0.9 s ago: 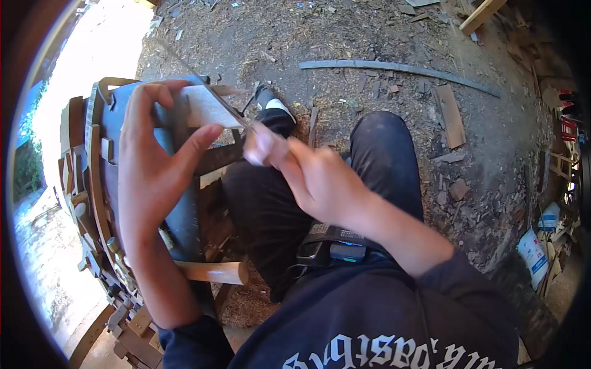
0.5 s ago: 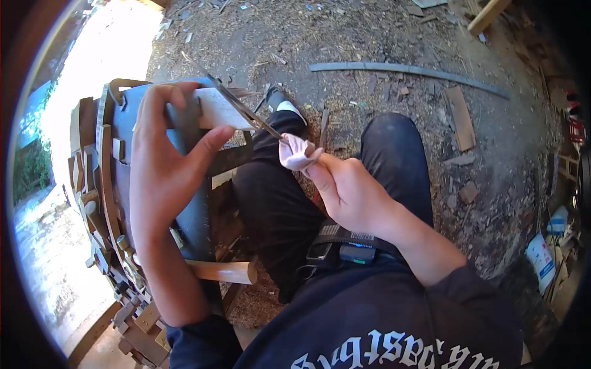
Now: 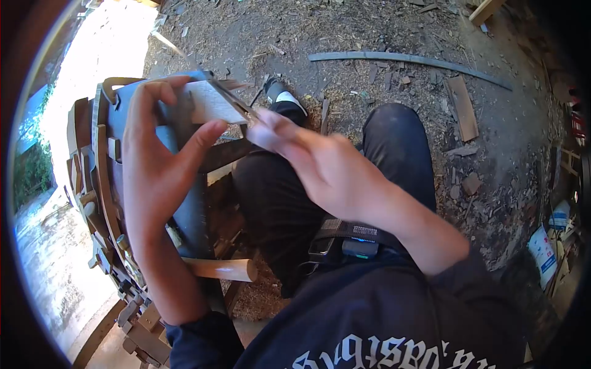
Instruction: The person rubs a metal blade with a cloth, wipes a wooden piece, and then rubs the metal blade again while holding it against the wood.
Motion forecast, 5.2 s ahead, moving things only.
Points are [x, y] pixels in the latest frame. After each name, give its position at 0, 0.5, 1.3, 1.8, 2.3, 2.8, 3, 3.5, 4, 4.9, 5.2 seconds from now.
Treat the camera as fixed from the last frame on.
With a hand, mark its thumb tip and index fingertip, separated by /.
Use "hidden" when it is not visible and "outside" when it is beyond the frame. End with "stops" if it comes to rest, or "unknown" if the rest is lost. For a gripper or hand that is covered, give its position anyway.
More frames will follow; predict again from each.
metal blade with cloth-wrapped handle: [259, 125] [264, 125] [319, 163] [422, 132] [406, 109] [407, 101] [392, 105] [277, 136] [244, 99] [240, 95] [244, 109]
left hand: [215, 126]/[176, 103] [215, 125]/[175, 103] [217, 126]/[181, 89] [230, 81]/[222, 78] [243, 87]/[226, 91] [253, 6]/outside [198, 45]/[202, 29] [223, 133]/[154, 73] [231, 140]/[153, 67] [225, 141]/[158, 69] [221, 138]/[160, 66]
right hand: [295, 161]/[287, 154] [291, 151]/[288, 152] [345, 191]/[337, 188] [430, 149]/[421, 154] [415, 127]/[404, 140] [418, 117]/[409, 136] [409, 127]/[388, 137] [299, 145]/[277, 147] [265, 116]/[260, 130] [260, 122]/[247, 124] [274, 132]/[268, 139]

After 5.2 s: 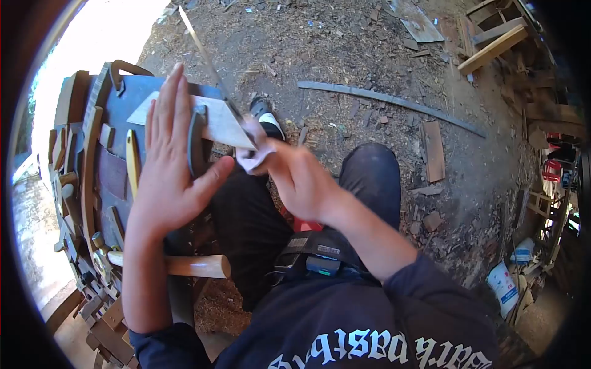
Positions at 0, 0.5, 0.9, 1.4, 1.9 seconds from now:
metal blade with cloth-wrapped handle: [248, 134] [244, 122] [267, 146] [309, 149] [88, 221]
left hand: [227, 158]/[187, 74] [228, 161]/[190, 79] [220, 160]/[190, 77] [214, 164]/[178, 74] [154, 293]/[131, 272]
right hand: [271, 160]/[262, 164] [258, 137]/[258, 140] [276, 153]/[264, 158] [324, 164]/[315, 173] [193, 189]/[193, 126]

